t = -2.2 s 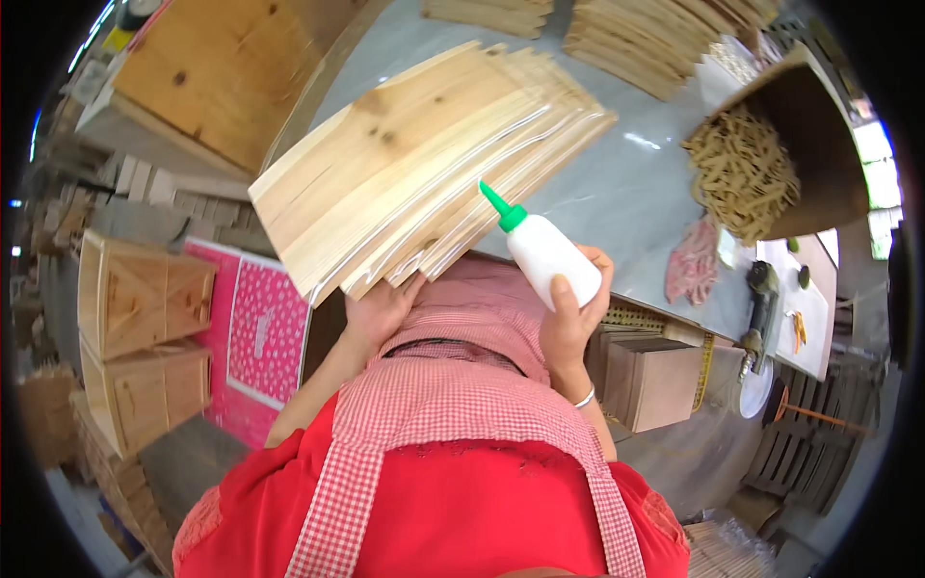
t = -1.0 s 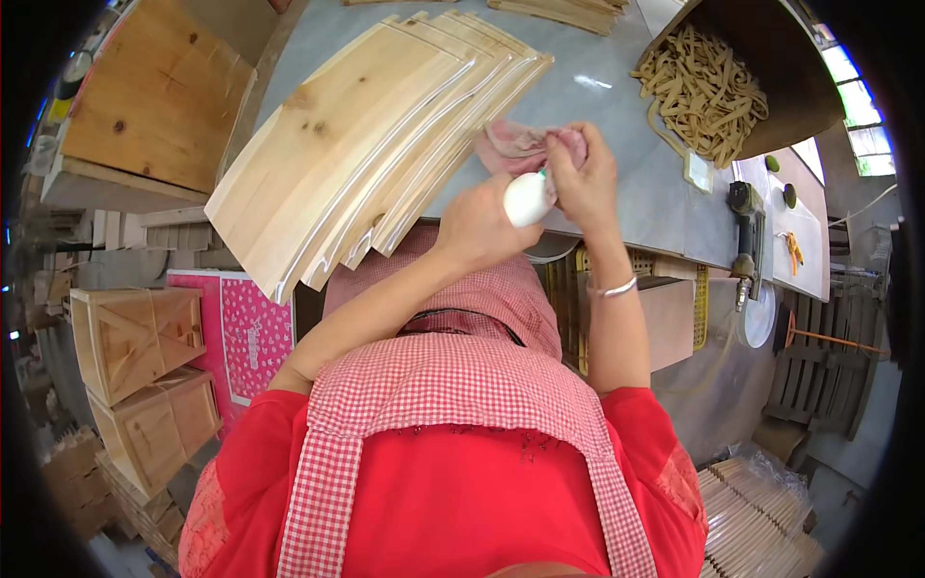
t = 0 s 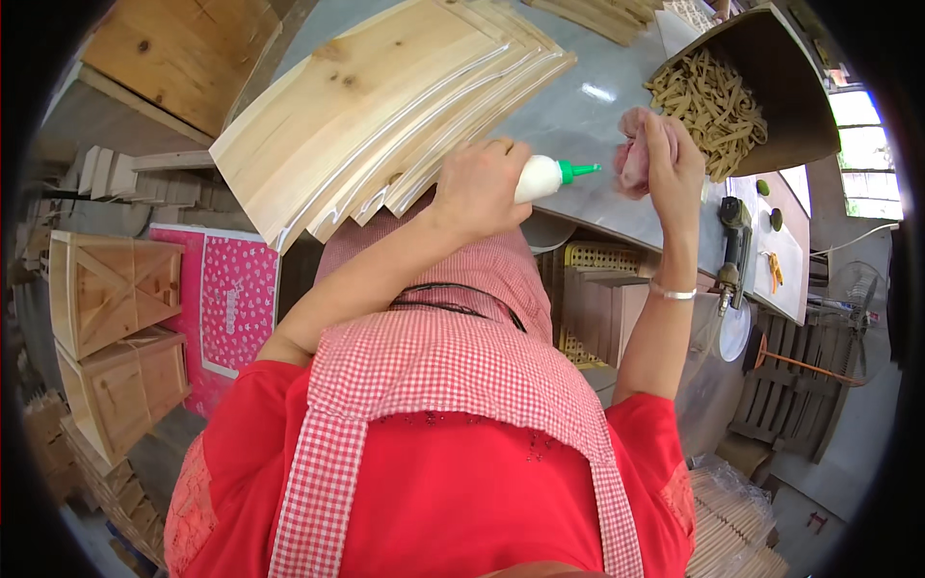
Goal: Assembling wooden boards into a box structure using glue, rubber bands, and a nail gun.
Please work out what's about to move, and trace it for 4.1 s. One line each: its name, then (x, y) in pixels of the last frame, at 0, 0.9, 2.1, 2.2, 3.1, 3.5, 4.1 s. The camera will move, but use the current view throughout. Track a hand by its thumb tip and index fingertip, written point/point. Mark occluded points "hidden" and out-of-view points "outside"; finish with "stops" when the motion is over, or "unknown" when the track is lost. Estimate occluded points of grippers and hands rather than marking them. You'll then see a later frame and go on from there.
white glue bottle with green nozzle: (541, 178) (575, 169) (569, 191) (569, 190) (564, 171) (567, 161) (573, 188)
pink rag: (636, 152) (623, 170) (621, 140) (618, 139) (650, 160) (599, 186) (628, 202)
left hand: (529, 198)/(524, 168) (573, 202)/(554, 172) (592, 202)/(595, 196) (591, 203)/(597, 198) (567, 198)/(551, 174) (574, 180)/(554, 154) (586, 224)/(578, 196)
right hand: (637, 128)/(632, 132) (644, 136)/(642, 128) (623, 124)/(627, 118) (624, 121)/(628, 117) (675, 136)/(673, 130) (589, 146)/(609, 166) (608, 181)/(638, 180)

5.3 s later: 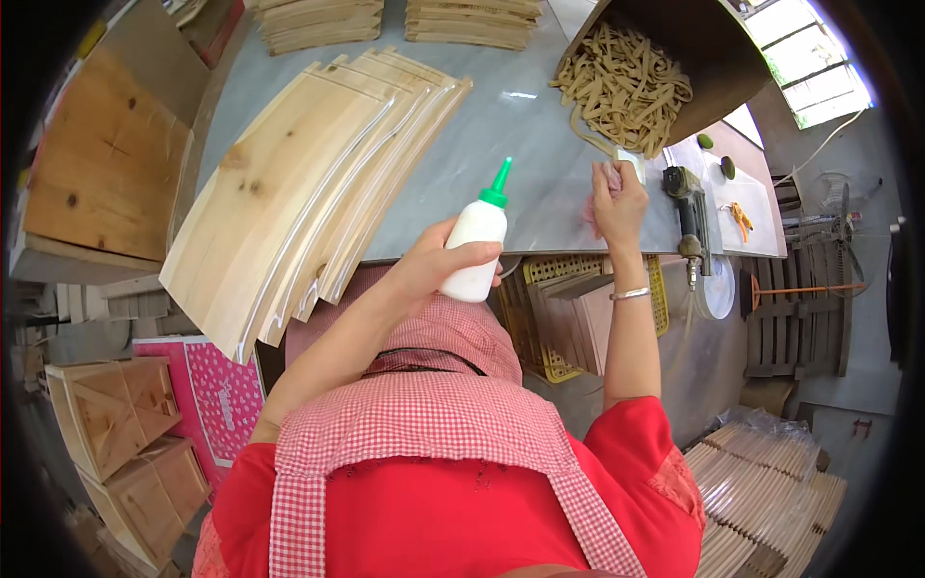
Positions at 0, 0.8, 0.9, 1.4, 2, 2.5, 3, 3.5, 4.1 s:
white glue bottle with green nozzle: (476, 243) (649, 216) (649, 213) (653, 210) (657, 221) stops
pink rag: (603, 195) (595, 195) (595, 195) (595, 195) (591, 194) (575, 195) (517, 223) (405, 281) (561, 176)
left hand: (501, 251)/(497, 240) (544, 256)/(540, 246) (497, 279)/(510, 264) (336, 339)/(364, 305) (307, 364)/(336, 321) (203, 370)/(236, 323) (215, 340)/(163, 320) (401, 240)/(361, 168) (187, 285)/(209, 267)
right hand: (593, 167)/(602, 169) (636, 224)/(660, 211) (635, 224)/(665, 208) (649, 229)/(669, 206) (620, 197)/(625, 179) (567, 199)/(574, 174) (610, 192)/(620, 178) (398, 246)/(393, 240) (539, 179)/(556, 153)

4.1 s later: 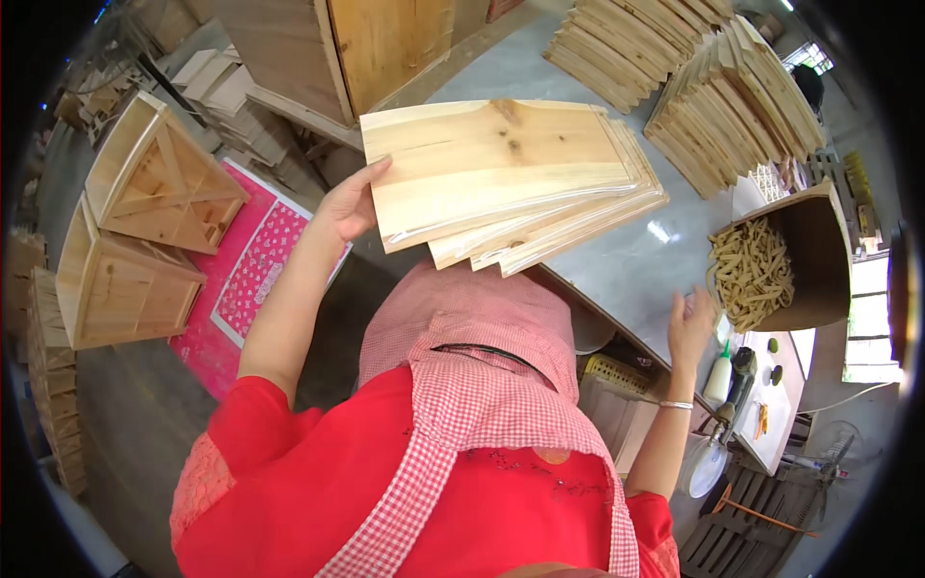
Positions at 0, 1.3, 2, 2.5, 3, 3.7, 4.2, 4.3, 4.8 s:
pink rag: (691, 303) (689, 323) stops
tapered pine panel: (499, 159) (515, 2) (491, 30) (468, 24) (511, 57) (522, 129) (552, 151) (558, 162) (560, 160)
tapered pine panel: (506, 228) hidden (801, 99) stops
tapered pine panel with brown patch: (542, 236) (542, 236) (542, 236) (521, 141) (533, 103) stops
tapered pine panel: (581, 234) (581, 234) (581, 234) (581, 234) (590, 198) (608, 237) (604, 238) stops
left hand: (385, 156)/(402, 161) (314, 72)/(390, 37) (353, 67)/(419, 40) (292, 109)/(337, 81) (341, 114)/(392, 90) (484, 213)/(471, 175) (512, 245)/(513, 225) (515, 259)/(518, 242) (502, 249)/(505, 230)

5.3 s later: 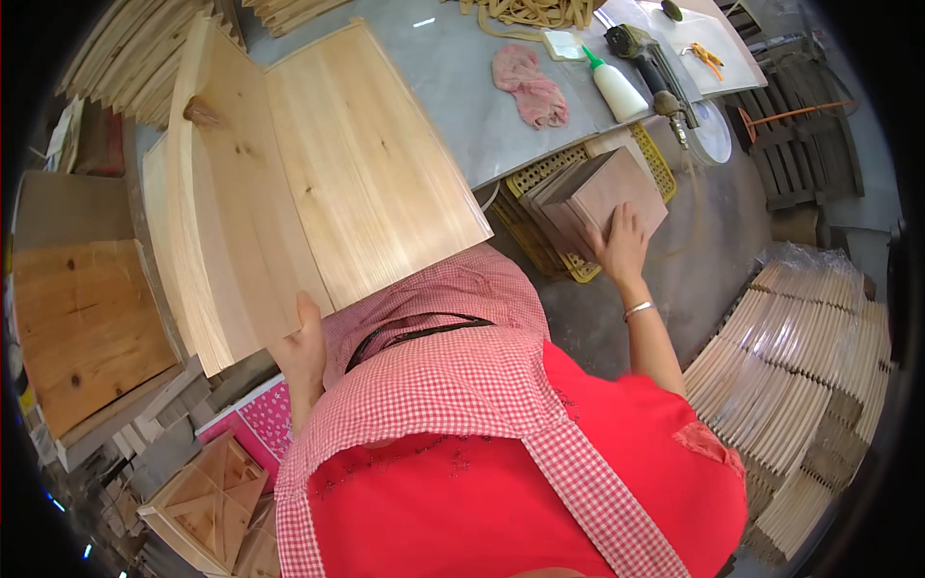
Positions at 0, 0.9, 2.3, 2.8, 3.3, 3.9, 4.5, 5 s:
tapered pine panel: (238, 202) (240, 202) (256, 185) (251, 163) (235, 174) (278, 174) (301, 175) (338, 159)
tapered pine panel: hidden hidden hidden hidden hidden (547, 38) (471, 68) (474, 74)
small square plywood piece: (619, 195) (305, 9) (266, 27) (263, 19) (263, 19) (274, 18) (295, 12) (314, 3)
left hand: (303, 298)/(283, 281) (311, 299)/(300, 285) (332, 309)/(323, 304) (329, 293)/(312, 281) (245, 325)/(192, 286) (214, 10)/(207, 12) (245, 8)/(248, 1) outside
right hand: (604, 227)/(621, 201) outside (281, 8)/outside outside unknown

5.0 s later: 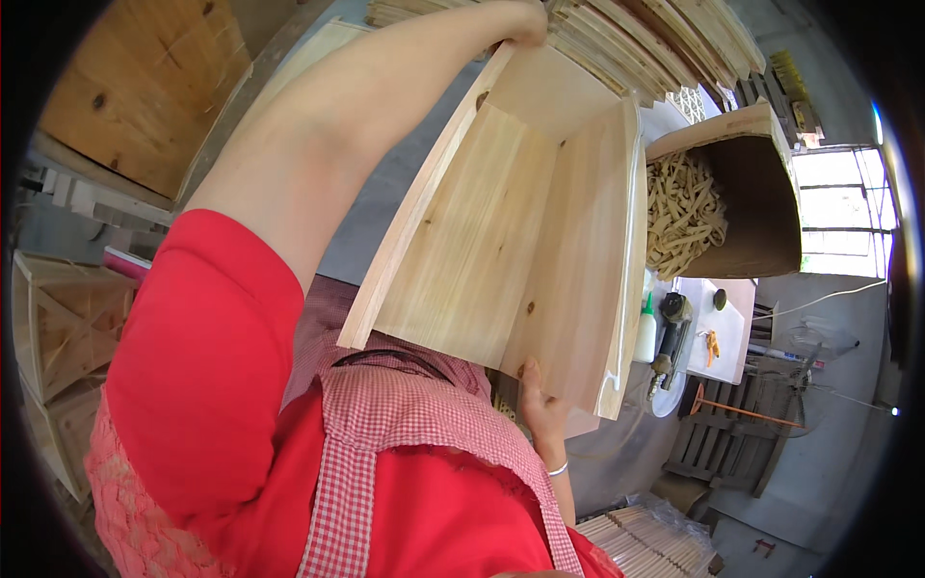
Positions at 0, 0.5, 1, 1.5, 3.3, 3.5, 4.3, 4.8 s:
tapered pine panel: (426, 195) (453, 188) (456, 185) (456, 180) (400, 202) (391, 182) (358, 313) (375, 315)
tapered pine panel: (585, 260) (588, 257) (587, 255) (588, 250) (507, 383) (499, 373) hidden hidden
tapered pine panel with brown patch: (318, 51) (318, 51) (300, 141) (293, 129) (550, 189) (540, 180) (530, 202) (530, 214)
tapered pine panel: (465, 238) (455, 292) (464, 278) (467, 281) (364, 408) (362, 403) (460, 423) (479, 425)
left hand: (531, 39)/(530, 31) (490, 15)/(480, 8) (226, 228)/(241, 226) (198, 202)/(222, 196) (399, 334)/(407, 232) (384, 325)/(395, 248) (360, 306)/(376, 232) (366, 318)/(381, 240)
right hand: (530, 363)/(534, 360) (534, 374)/(541, 358) (603, 376)/(605, 359) (594, 380)/(589, 362) (583, 344)/(571, 295) (569, 338)/(557, 283) (548, 331)/(545, 284) (523, 333)/(540, 293)

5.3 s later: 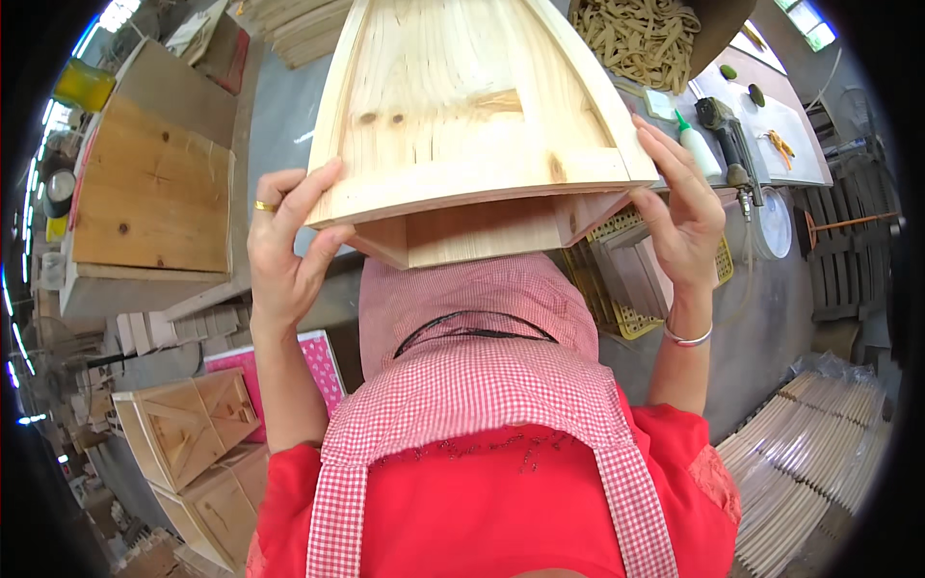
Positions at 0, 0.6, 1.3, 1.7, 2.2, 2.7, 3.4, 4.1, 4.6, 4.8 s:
tapered pine panel: (380, 240) (381, 240) (374, 246) (372, 243) (370, 236) (365, 223) stops
tapered pine panel: (593, 212) (593, 207) (576, 222) (576, 217) (576, 209) (575, 195) stops
tapered pine panel with brown patch: (462, 94) (463, 96) (451, 93) (457, 115) (455, 130) (478, 99) stops
tapered pine panel: (480, 234) (489, 230) (478, 240) (475, 236) (468, 230) (457, 219) stops
tan rubber band: hidden hidden (621, 74) (621, 74) (603, 70) (666, 7) (379, 373) (479, 246) (494, 106) (460, 117)
left hand: (354, 229)/(333, 166) (328, 225)/(328, 177) (409, 273)/(389, 227) (404, 273)/(395, 244) (379, 299)/(377, 279) (309, 225)/(241, 154) (371, 361)/(325, 346) (368, 278)/(376, 249) (382, 263)/(386, 232) (351, 251)/(353, 229)
right hand: (627, 191)/(640, 137) (626, 189)/(632, 138) (563, 251)/(570, 214) (564, 249)/(567, 233) (605, 76)/(610, 76) (667, 26)/(668, 19) (525, 417)/(556, 401) (610, 231)/(615, 229) (622, 170)/(624, 140) (610, 138)/(611, 102)

